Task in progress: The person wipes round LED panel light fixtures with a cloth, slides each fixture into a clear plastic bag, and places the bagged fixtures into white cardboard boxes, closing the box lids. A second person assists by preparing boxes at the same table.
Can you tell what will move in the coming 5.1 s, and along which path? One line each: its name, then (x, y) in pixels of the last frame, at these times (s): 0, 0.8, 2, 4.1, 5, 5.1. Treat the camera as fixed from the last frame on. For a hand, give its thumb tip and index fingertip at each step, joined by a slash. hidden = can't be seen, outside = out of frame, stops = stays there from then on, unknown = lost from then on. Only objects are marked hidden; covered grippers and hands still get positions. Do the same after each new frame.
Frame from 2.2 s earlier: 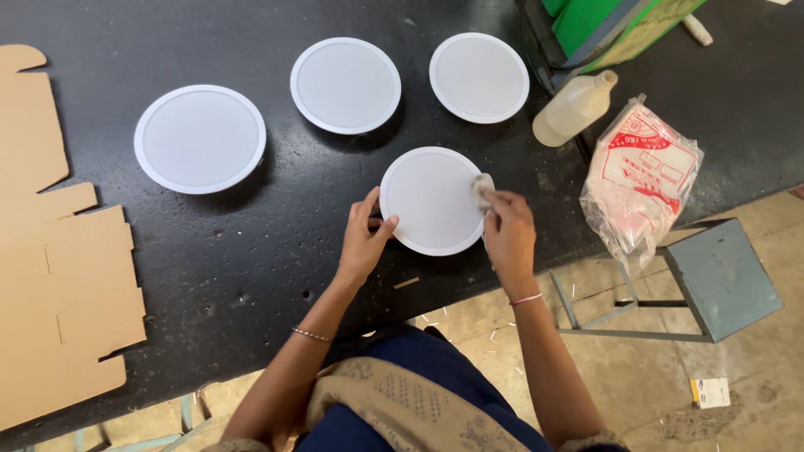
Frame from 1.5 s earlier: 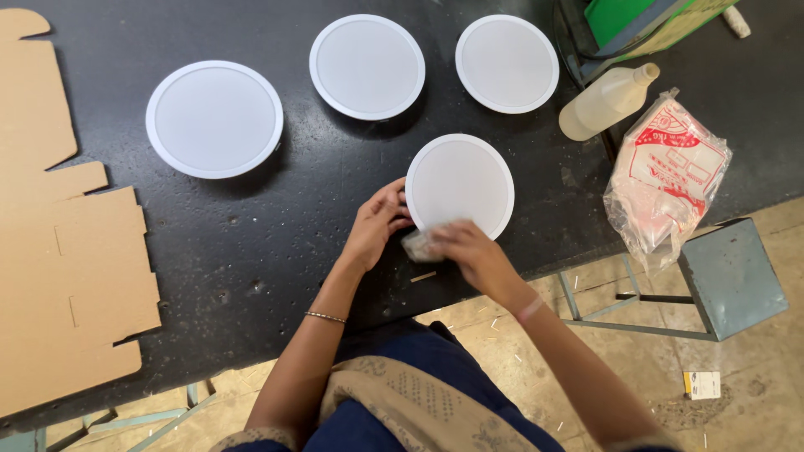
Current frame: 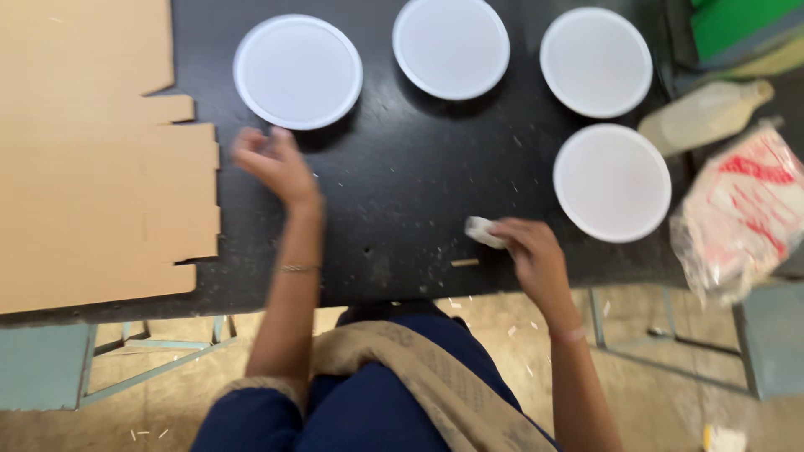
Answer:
round white LED panel light: (298, 72) (425, 177) (426, 180) (505, 154) stops
round white LED panel light: hidden hidden hidden outside (360, 212) (364, 220)
small off-white wiping cloth: (485, 231) (476, 171) (449, 133) hidden (493, 241) (484, 234)
left hand: (277, 128)/(252, 127) (387, 198)/(379, 163) (384, 197)/(381, 169) outside (320, 239)/(327, 230) (322, 250)/(331, 239)
right hand: (511, 242)/(495, 228) (488, 191)/(484, 170) (471, 156)/(454, 135) unknown

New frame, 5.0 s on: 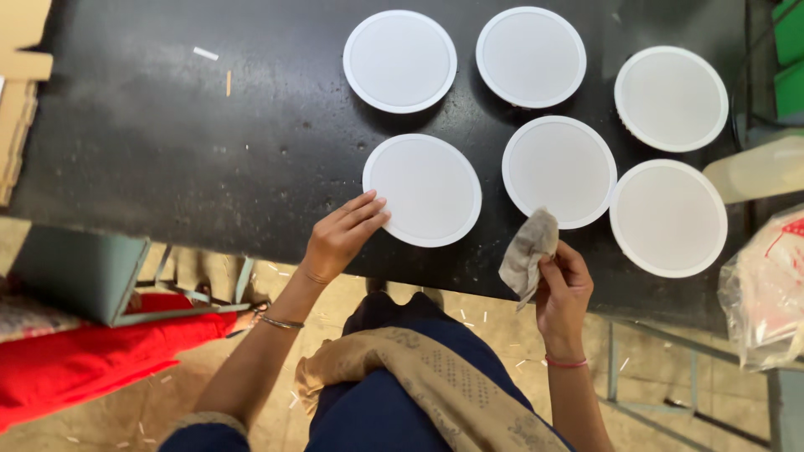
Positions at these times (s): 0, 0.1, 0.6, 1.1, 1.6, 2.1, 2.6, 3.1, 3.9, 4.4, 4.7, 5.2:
round white LED panel light: (422, 190) (422, 199) (421, 196) (416, 190) (418, 190) (418, 192) (450, 210) stops
round white LED panel light: (400, 60) (400, 60) (400, 60) (400, 60) (400, 60) (400, 60) (400, 60) (376, 78) (371, 93) stops
small off-white wiping cloth: (529, 254) (521, 245) (464, 195) (375, 223) (385, 197) (414, 241) (428, 233) (426, 107) (328, 136) (374, 50) (372, 129) (352, 41)
left hand: (368, 216)/(378, 207) (367, 227)/(379, 217) (384, 215)/(371, 180) (373, 206)/(380, 186) (382, 212)/(383, 180) (381, 211)/(380, 180) (398, 200)/(396, 190) (357, 111)/(345, 82) (326, 126)/(325, 106) (336, 102)/(336, 82) (337, 104)/(337, 84) (331, 97)/(335, 80)
right hand: (544, 257)/(547, 240) (533, 244)/(536, 226) (471, 213)/(466, 193) (401, 239)/(381, 221) (408, 222)/(393, 199) (419, 265)/(406, 246) (445, 255)/(436, 226) (433, 117)/(432, 99) (352, 147)/(330, 136) (394, 73)/(378, 58) (388, 151)/(377, 129) (376, 74)/(356, 55)

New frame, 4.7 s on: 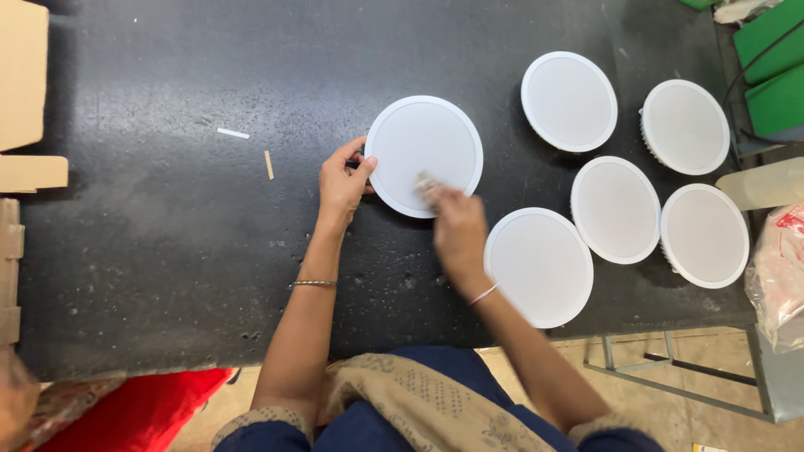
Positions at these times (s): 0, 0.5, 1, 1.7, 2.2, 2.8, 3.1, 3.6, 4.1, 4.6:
round white LED panel light: (538, 267) (538, 267) (538, 267) (538, 267) (538, 267) (538, 267) (538, 267) (538, 267) (501, 231) (516, 227)
round white LED panel light: (423, 156) (424, 157) (428, 157) (432, 157) (431, 158) (466, 148) (503, 142) (522, 117) stops
small off-white wiping cloth: (427, 187) (398, 100) (464, 144) (411, 85) (484, 123) (442, 289) (511, 338) (539, 345) (541, 281) (768, 238)
left hand: (375, 161)/(369, 139) (368, 155)/(366, 134) (381, 162)/(374, 137) (384, 162)/(375, 140) (383, 165)/(375, 142) (409, 157)/(401, 140) (446, 150)/(436, 135) (447, 162)/(432, 147) (415, 239)/(395, 210) (431, 253)/(412, 233)
right hand: (446, 207)/(434, 188) (424, 130)/(403, 114) (469, 160)/(460, 145) (407, 98)/(401, 96) (478, 150)/(474, 136) (441, 290)/(433, 271) (507, 335)/(505, 317) (539, 337)/(534, 321) (531, 275)/(525, 254) (764, 227)/(775, 217)

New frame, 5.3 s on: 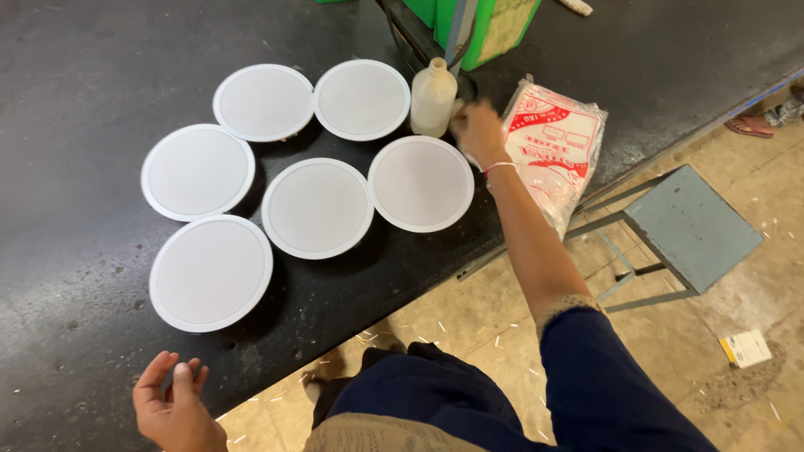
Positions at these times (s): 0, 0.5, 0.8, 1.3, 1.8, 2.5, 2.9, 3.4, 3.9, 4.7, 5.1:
red-printed packet of plastic bags: (550, 148) (550, 148) (544, 152) (549, 166) (548, 161) (549, 159) (558, 164) (558, 164) (558, 164) (555, 153) (568, 129)
clear plastic bag: hidden hidden hidden hidden (530, 230) (609, 303) (504, 258) (311, 307) (249, 317) (262, 317) (273, 354)
clear plastic bag: hidden hidden hidden hidden hidden hidden hidden (443, 304) (427, 281) (497, 187) (524, 163)
left hand: (182, 367)/(166, 358) (255, 315)/(248, 298) (439, 304)/(441, 293) (451, 293)/(457, 282) (522, 245)/(525, 215) (504, 225)/(517, 210) (494, 221)/(490, 209) (226, 292)/(235, 292) (152, 323)/(159, 328) (178, 330)/(179, 329) (188, 361)/(192, 353)
right hand: (455, 117)/(458, 114) (524, 237)/(524, 214) (531, 198)/(535, 190) (534, 226)/(539, 224) (534, 247)/(533, 242) (719, 268)/(713, 263) (509, 227)/(521, 197) (426, 282)/(436, 261) (423, 293)/(419, 279) (515, 183)/(524, 174) (557, 133)/(571, 123)

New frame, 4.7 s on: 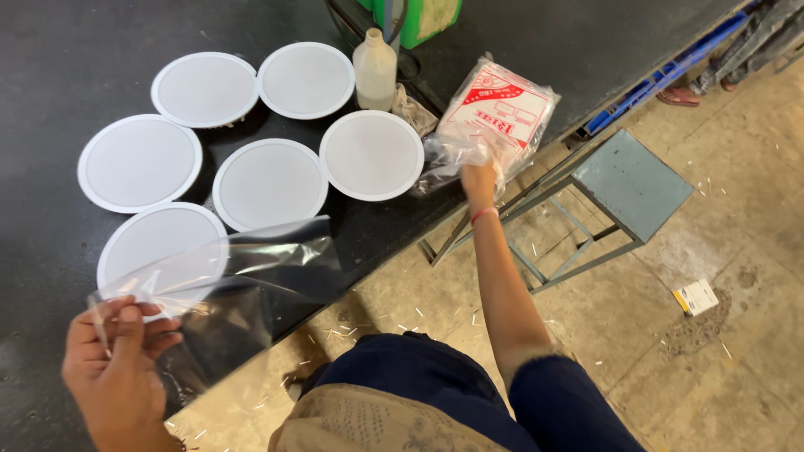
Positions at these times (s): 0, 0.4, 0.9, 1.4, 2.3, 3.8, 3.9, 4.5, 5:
red-printed packet of plastic bags: (496, 119) (505, 96) (514, 93) (512, 98) (515, 101) (466, 156) stops
clear plastic bag: (220, 295) (234, 330) (228, 328) (228, 295) (211, 341) (140, 407) (134, 403) (94, 410) outside
clear plastic bag: (450, 161) (472, 135) (483, 130) (482, 131) hidden hidden hidden hidden hidden
left hand: (129, 312)/(130, 312) (143, 342)/(147, 335) (147, 326)/(152, 319) (127, 311)/(130, 300) (117, 347)/(118, 344) (11, 396)/(23, 394) (10, 390)/(31, 393) outside outside
right hand: (466, 155)/(473, 147) (498, 103)/(511, 93) (504, 104)/(520, 102) (501, 116)/(515, 125) (488, 130)/(506, 119) (121, 307)/(126, 307) (116, 305)/(128, 308) (80, 320)/(98, 329) (99, 296)/(91, 318)

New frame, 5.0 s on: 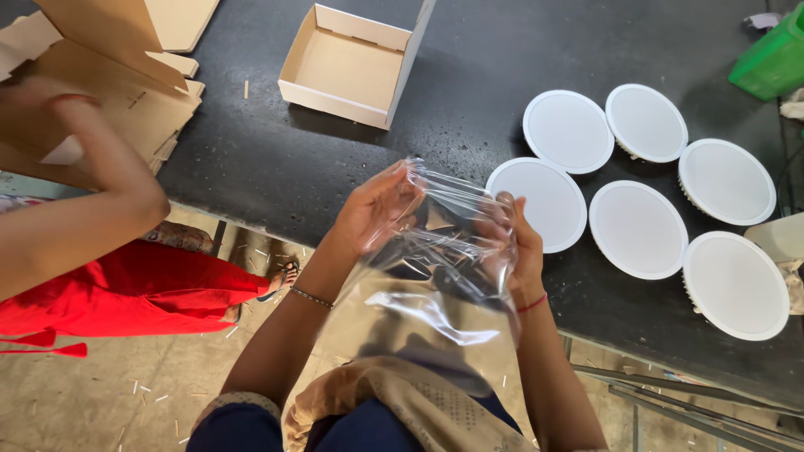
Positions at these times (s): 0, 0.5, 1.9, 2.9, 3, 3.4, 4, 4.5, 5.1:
round white LED panel light: (536, 206) (536, 206) (538, 204) (532, 249) (524, 256) (507, 252) (488, 233) (501, 215) (507, 269)
clear plastic bag: (427, 276) (417, 229) (409, 204) (425, 229) (413, 226) (437, 219) (503, 243) (513, 235) (502, 247)
left hand: (399, 173)/(403, 181) (456, 248)/(453, 257) (441, 218)/(443, 187) (510, 236)/(492, 205) (508, 230)/(490, 200) (541, 247)/(527, 215) (481, 308)/(487, 235) (492, 239)/(515, 214) (497, 241)/(496, 225)
right hand: (522, 201)/(503, 207) (455, 236)/(445, 202) (526, 247)/(522, 216) (562, 294)/(558, 268) (558, 301)/(552, 272) (536, 304)/(531, 273) (504, 278)/(501, 252) (560, 273)/(539, 252) (547, 238)/(530, 228)

